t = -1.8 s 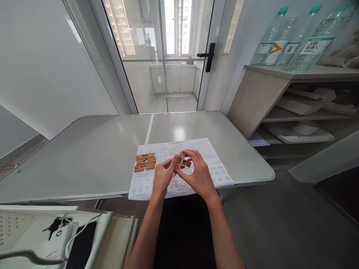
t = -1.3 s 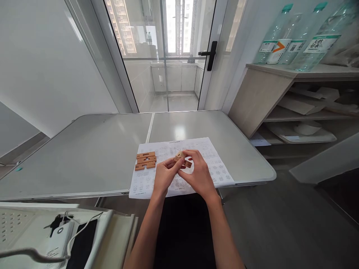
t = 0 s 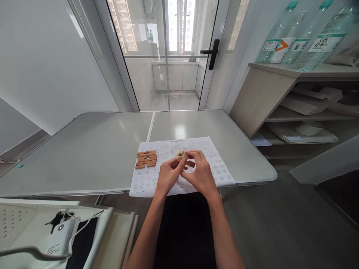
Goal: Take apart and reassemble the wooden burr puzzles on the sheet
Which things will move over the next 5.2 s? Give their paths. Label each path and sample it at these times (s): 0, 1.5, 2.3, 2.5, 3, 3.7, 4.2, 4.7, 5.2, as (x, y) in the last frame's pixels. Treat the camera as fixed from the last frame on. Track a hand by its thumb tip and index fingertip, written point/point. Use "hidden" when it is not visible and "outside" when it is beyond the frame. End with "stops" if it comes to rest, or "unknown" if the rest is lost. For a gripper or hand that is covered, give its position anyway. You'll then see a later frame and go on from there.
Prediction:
small wooden burr puzzle: (183, 158) (184, 159) (183, 159) (182, 159) (184, 159) (183, 159) (183, 160) (169, 158) (169, 160)
left hand: (187, 159)/(189, 160) (185, 159)/(189, 160) (182, 157)/(185, 165) (179, 156)/(184, 164) (183, 156)/(188, 162) (180, 156)/(187, 160) (181, 157)/(187, 160) (163, 154)/(168, 159) (165, 157)/(169, 160)
right hand: (184, 167)/(183, 155) (184, 167)/(184, 154) (179, 166)/(181, 151) (178, 166)/(179, 149) (181, 166)/(182, 151) (179, 167)/(181, 150) (178, 167)/(181, 150) (177, 166)/(178, 154) (175, 162)/(176, 151)

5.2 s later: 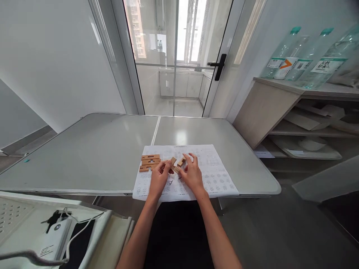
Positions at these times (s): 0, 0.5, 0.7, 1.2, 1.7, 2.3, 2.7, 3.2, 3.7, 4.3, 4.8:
small wooden burr puzzle: (174, 164) (173, 166) (172, 166) (174, 166) (172, 163) (174, 166) (174, 166) (175, 166) (177, 169) (178, 172) (179, 173)
left hand: (171, 161)/(174, 165) (172, 162)/(174, 160) (172, 162)/(174, 158) (176, 165)/(175, 158) (172, 162)/(172, 156) (173, 163)/(172, 159) (171, 162)/(172, 157) (173, 165)/(172, 159) (175, 169)/(177, 160) (182, 179)/(181, 161) (183, 181)/(183, 163)
right hand: (179, 167)/(181, 156) (191, 161)/(185, 160) (193, 160)/(184, 163) (198, 157)/(187, 165) (186, 165)/(186, 158) (186, 165)/(186, 157) (186, 163)/(183, 160) (187, 162)/(182, 163) (182, 165)/(179, 174) (185, 164)/(186, 182) (184, 167)/(185, 172)

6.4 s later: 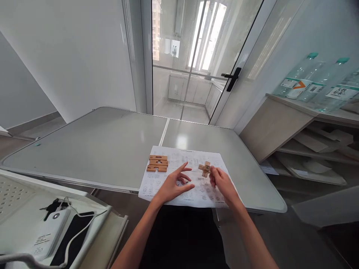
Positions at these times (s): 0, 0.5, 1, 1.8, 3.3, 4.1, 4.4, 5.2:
small wooden burr puzzle: (206, 169) (227, 163) stops
flat slotted wooden piece: (159, 158) (159, 158) (159, 158) (159, 158) (162, 156) (154, 162) (161, 166) (158, 163)
flat C-notched wooden piece: (157, 168) (157, 168) (157, 168) (157, 168) (157, 168) (157, 168) (171, 173) (167, 185)
left hand: (194, 187)/(191, 162) (195, 184)/(195, 174) (194, 182)/(195, 174) (157, 169)/(154, 156) (167, 157)/(158, 157) (155, 164)/(153, 169) (161, 168)/(161, 173) (156, 166)/(158, 174)
right hand: (212, 166)/(211, 177) (229, 160)/(231, 165) (221, 169)/(225, 166) (217, 173)/(215, 172) (215, 174)/(213, 175) (206, 175)/(203, 175) (172, 183)/(167, 177) (167, 190)/(170, 188)

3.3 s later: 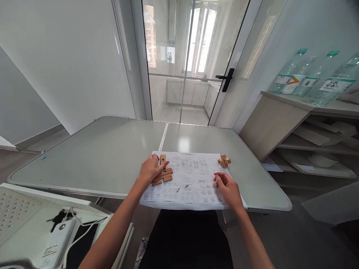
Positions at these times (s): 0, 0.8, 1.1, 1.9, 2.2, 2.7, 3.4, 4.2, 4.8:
flat slotted wooden piece: (162, 161) (154, 168) (161, 171) (158, 168) (158, 169) (167, 172) (169, 172) (171, 174) (173, 180)
flat C-notched wooden piece: (162, 179) (162, 179) (167, 178) (165, 190) (170, 180) (172, 179) (173, 181) (173, 184) (169, 183)
left hand: (167, 161)/(159, 162) (155, 169)/(154, 174) (161, 173)/(161, 177) (155, 171)/(159, 179) (155, 175)/(159, 180) (163, 181)/(168, 172) (162, 183)/(167, 169) (163, 183)/(171, 171) (168, 188)/(170, 182)
right hand: (216, 175)/(214, 176) (206, 177)/(204, 177) (173, 187)/(168, 181) (169, 194)/(171, 192) (174, 185)/(177, 189) (173, 181)/(176, 188) (173, 183)/(176, 194) (175, 184)/(176, 196) (172, 183)/(173, 193)

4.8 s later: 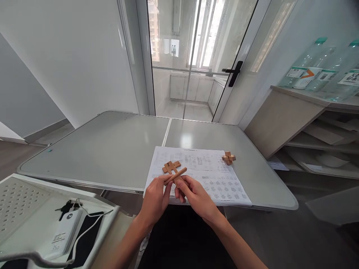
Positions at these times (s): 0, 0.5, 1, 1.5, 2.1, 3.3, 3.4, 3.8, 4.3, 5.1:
flat slotted wooden piece: (176, 176) (180, 178) (200, 170) (199, 171) (199, 171) (202, 170) (202, 169) (200, 173) (200, 176) (184, 194)
flat slotted wooden piece with side notch: (172, 167) (172, 167) (173, 166) (171, 166) (174, 169) (176, 166) (177, 165) (186, 167) (195, 178) (194, 193)
flat C-notched wooden piece: (178, 178) (181, 178) (199, 169) (197, 169) (198, 169) (201, 167) (201, 167) (199, 169) (195, 170) (190, 189)
left hand: (171, 183)/(173, 177) (174, 186)/(176, 179) (170, 169)/(169, 167) (169, 165)/(167, 165) (171, 166)/(169, 166) (182, 164)/(183, 164) (181, 163)/(183, 166) (185, 169)/(188, 173) (188, 174)/(194, 175) (183, 182)/(181, 179)
right hand: (176, 179)/(176, 188) (183, 181)/(179, 188) (201, 174)/(197, 177) (201, 175)/(196, 178) (202, 175)/(197, 178) (204, 173)/(199, 177) (205, 173)/(200, 176) (205, 175)/(199, 180) (201, 181)/(200, 188) (193, 200)/(189, 215)

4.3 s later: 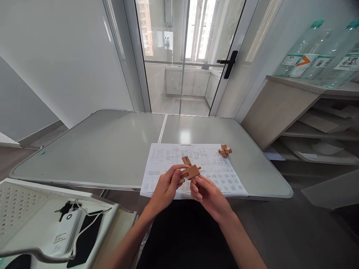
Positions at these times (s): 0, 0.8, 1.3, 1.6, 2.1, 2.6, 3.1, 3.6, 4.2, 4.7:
flat slotted wooden piece: (194, 171) (178, 190) (176, 195) (183, 182) (230, 160) stops
flat slotted wooden piece with side notch: (188, 173) (187, 189) (186, 196) (191, 183) (233, 162) stops
flat C-notched wooden piece: (189, 166) (184, 184) (181, 194) (189, 186) (232, 163) stops
left hand: (181, 170)/(188, 170) (177, 179)/(175, 175) (171, 173)/(172, 173) (172, 170)/(171, 170) (152, 159)/(151, 159) (150, 161)/(151, 161) stops
right hand: (195, 176)/(195, 183) (187, 195)/(183, 210) (179, 208)/(176, 224) (190, 197)/(185, 212) (227, 165)/(228, 176) unknown

